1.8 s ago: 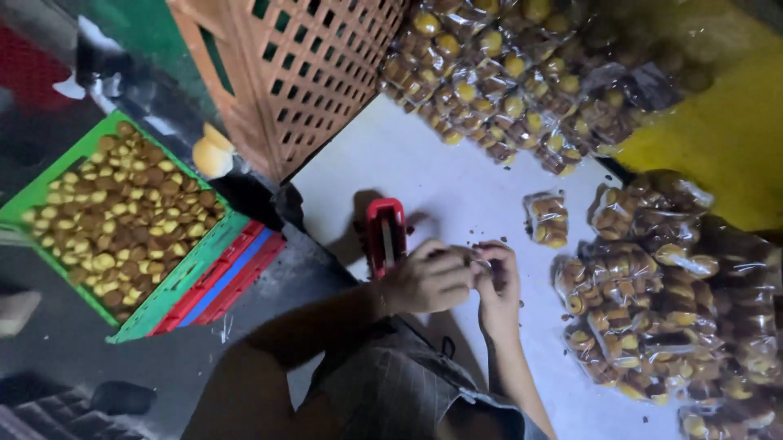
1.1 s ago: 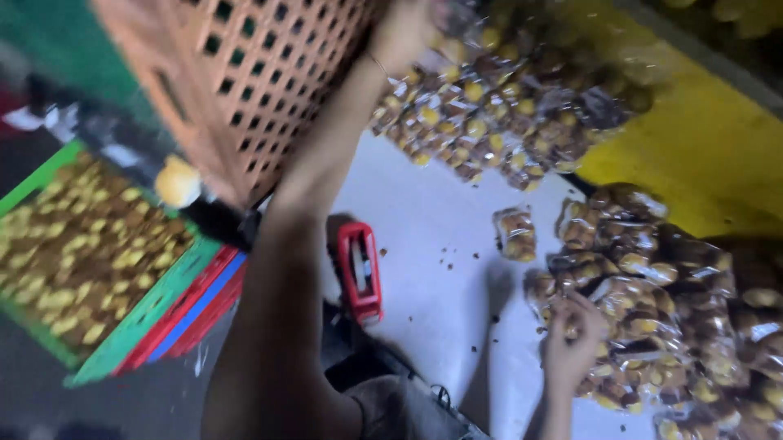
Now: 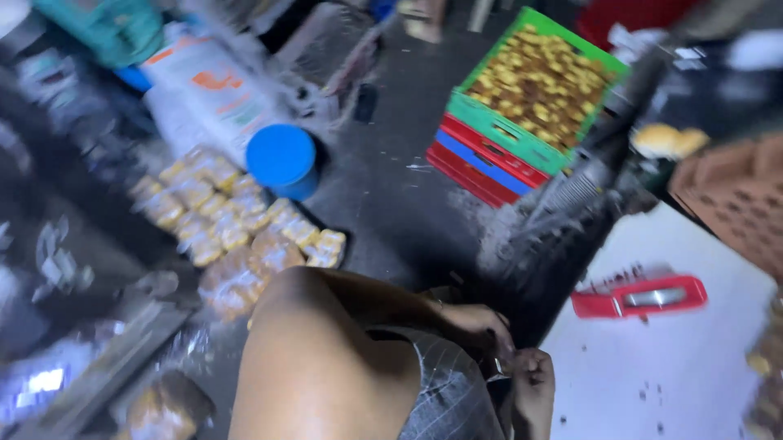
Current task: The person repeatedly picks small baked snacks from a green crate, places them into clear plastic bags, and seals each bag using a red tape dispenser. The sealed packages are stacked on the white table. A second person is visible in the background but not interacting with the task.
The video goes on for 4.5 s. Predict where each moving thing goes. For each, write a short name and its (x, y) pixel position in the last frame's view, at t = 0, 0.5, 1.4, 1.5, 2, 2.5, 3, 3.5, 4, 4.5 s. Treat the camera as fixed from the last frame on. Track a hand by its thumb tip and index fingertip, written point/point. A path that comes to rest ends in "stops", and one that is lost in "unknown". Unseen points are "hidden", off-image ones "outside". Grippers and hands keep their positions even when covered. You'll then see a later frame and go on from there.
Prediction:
clear bag of baked snacks: (499, 364) (503, 370) (663, 347) (692, 376) outside hidden hidden hidden hidden hidden
clear bag of baked snacks: hidden hidden hidden hidden outside (608, 406) (528, 420) (487, 394) (520, 348) (597, 312)
left hand: (497, 350)/(508, 345) (514, 361)/(510, 353) (677, 329)/(675, 329) (712, 369)/(702, 367) outside (680, 408)/(683, 413) (549, 429)/(559, 428) (504, 402)/(510, 395) (535, 335)/(526, 325) (619, 300)/(620, 295)
right hand: (523, 357)/(521, 354) (524, 362)/(510, 378) (661, 360)/(665, 352) (688, 384)/(721, 399) outside (606, 427)/(616, 431) (553, 426)/(559, 424) (504, 403)/(517, 395) (550, 340)/(563, 355) (621, 333)/(617, 331)

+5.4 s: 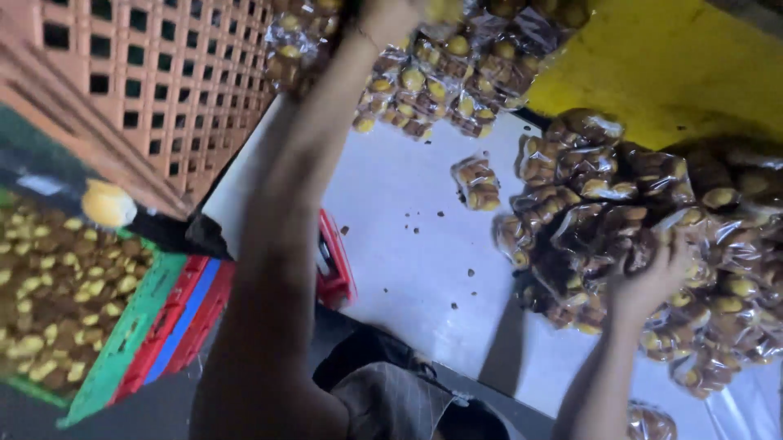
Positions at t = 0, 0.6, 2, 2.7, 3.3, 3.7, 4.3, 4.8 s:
clear bag of baked snacks: (667, 238) (478, 359) (346, 339) (387, 280) (348, 140) hidden hidden hidden
clear bag of baked snacks: hidden hidden hidden hidden (627, 256) (496, 377) (470, 408) (422, 385)
left hand: outside/(405, 8) (479, 327)/(478, 328) (328, 326)/(319, 338) (300, 52)/(269, 32) (352, 120)/(343, 115) (512, 343)/(499, 330) (473, 416)/(464, 401) (420, 382)/(399, 356)
right hand: (631, 247)/(659, 229) (489, 345)/(493, 341) (355, 298)/(361, 300) (386, 293)/(400, 274) (610, 252)/(624, 236) (502, 356)/(503, 347) (469, 373)/(465, 355) (425, 381)/(426, 379)

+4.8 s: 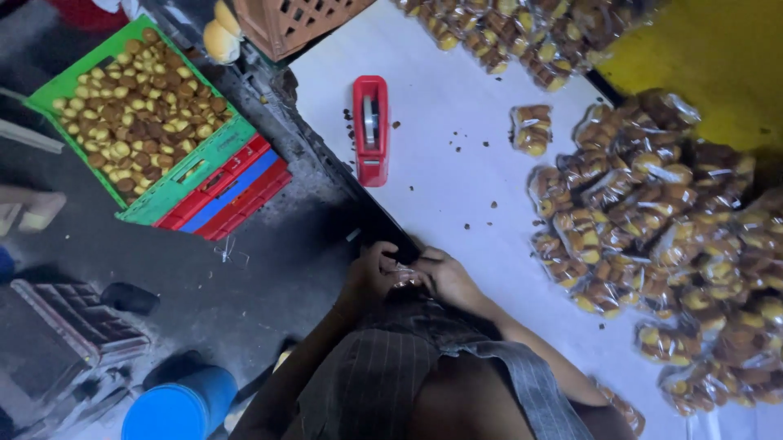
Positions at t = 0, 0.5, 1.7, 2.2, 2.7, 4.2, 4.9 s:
clear bag of baked snacks: (407, 279) (377, 227) outside hidden hidden hidden hidden
clear bag of baked snacks: hidden hidden (687, 179) (466, 236) (452, 299) (381, 155) (453, 39)
left hand: (407, 275)/(397, 250) (360, 200)/(360, 208) outside (456, 195)/(457, 197) (458, 293)/(453, 281) (375, 130)/(370, 122) (445, 25)/(444, 31)
right hand: (412, 273)/(413, 275) (378, 153)/(386, 158) (687, 165)/(709, 153) (507, 216)/(494, 201) (480, 275)/(474, 273) (396, 159)/(397, 156) (689, 207)/(695, 209)

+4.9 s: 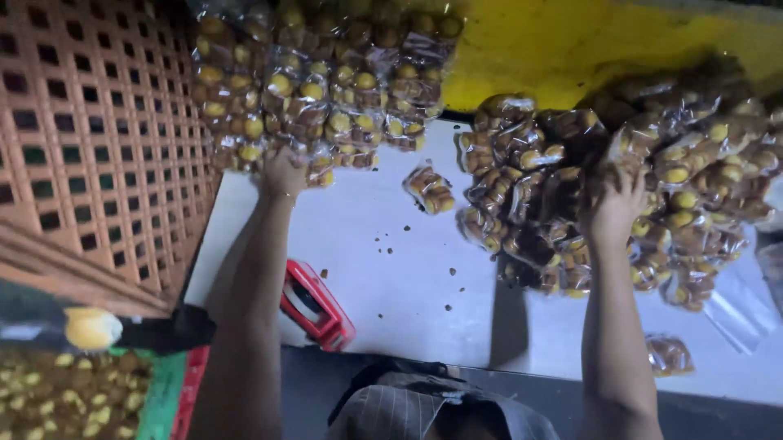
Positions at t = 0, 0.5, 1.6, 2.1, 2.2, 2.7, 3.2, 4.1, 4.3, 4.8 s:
clear bag of baked snacks: (618, 165) (464, 362) (466, 400) (382, 380) (371, 380) (378, 281) (267, 75) hidden hidden hidden
clear bag of baked snacks: hidden hidden hidden hidden hidden hidden (580, 177) (494, 382) (499, 392) (469, 410)
left hand: (294, 160)/(296, 164) (441, 311)/(446, 323) (469, 394)/(459, 389) (357, 374)/(351, 386) (345, 375)/(338, 385) (369, 296)/(364, 307) (289, 66)/(281, 73) (480, 345)/(473, 366) (501, 384)/(493, 383) (473, 406)/(446, 385)
right hand: (585, 182)/(589, 179) (473, 353)/(474, 347) (470, 392)/(465, 389) (318, 321)/(323, 314) (323, 323)/(327, 323) (379, 281)/(372, 259) (564, 199)/(564, 190) (493, 369)/(507, 366) (493, 361)/(482, 352) (477, 410)/(467, 405)

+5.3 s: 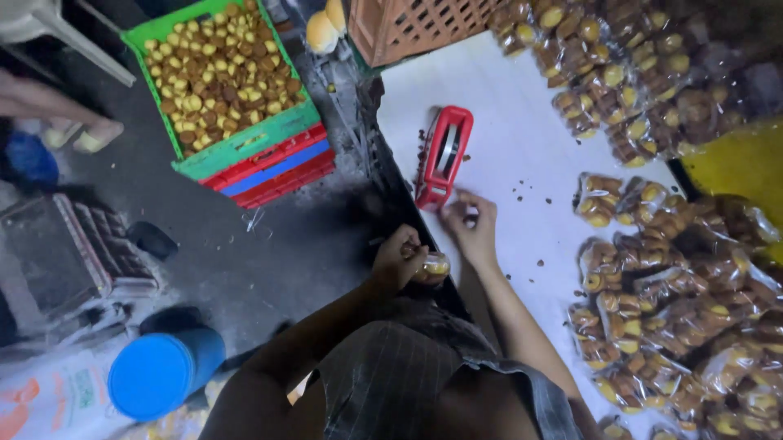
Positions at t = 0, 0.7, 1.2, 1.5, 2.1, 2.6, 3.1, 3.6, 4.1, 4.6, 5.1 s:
clear bag of baked snacks: (429, 266) (514, 205) (608, 68) hidden hidden hidden hidden hidden hidden hidden hidden
clear bag of baked snacks: hidden hidden outside (580, 216) (494, 349) (467, 346) (435, 283) (444, 221) (536, 227) (614, 193) (528, 317)
left hand: (426, 249)/(417, 243) (508, 196)/(517, 189) (621, 81)/(624, 77) (583, 190)/(600, 183) (508, 339)/(503, 330) (473, 346)/(471, 319) (430, 260)/(419, 259) (437, 199)/(433, 189) (564, 188)/(559, 189) (622, 159)/(628, 155) (528, 288)/(522, 280)
right hand: (442, 211)/(460, 198) (523, 199)/(532, 196) outside (589, 268)/(641, 260) (519, 329)/(520, 318) (474, 345)/(472, 336) (433, 234)/(452, 223) (460, 203)/(462, 210) (525, 236)/(552, 234) (624, 268)/(659, 264) (550, 317)/(555, 309)

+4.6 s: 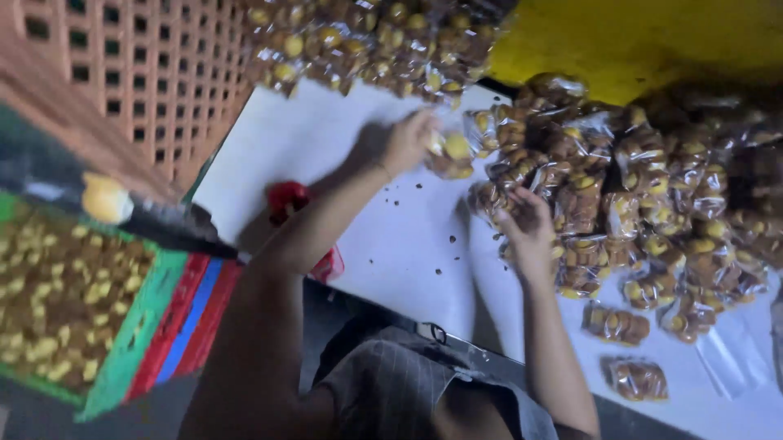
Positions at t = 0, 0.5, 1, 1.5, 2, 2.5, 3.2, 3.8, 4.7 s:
clear bag of baked snacks: (450, 150) (466, 311) (453, 309) (440, 307) (430, 325) (393, 306) (354, 313) (368, 260) (601, 142)
left hand: (433, 121)/(435, 114) (445, 292)/(437, 288) (452, 319)/(433, 282) (453, 316)/(442, 292) (436, 288)/(431, 280) (389, 301)/(388, 293) (337, 301)/(328, 316) (352, 241)/(333, 255) (588, 124)/(596, 105)
right hand: (499, 213)/(518, 190) (481, 296)/(479, 286) (463, 324)/(457, 305) (463, 314)/(457, 305) (439, 324)/(440, 320) (390, 281)/(394, 271) (342, 286)/(352, 262) (388, 275)/(387, 274) (618, 297)/(632, 279)

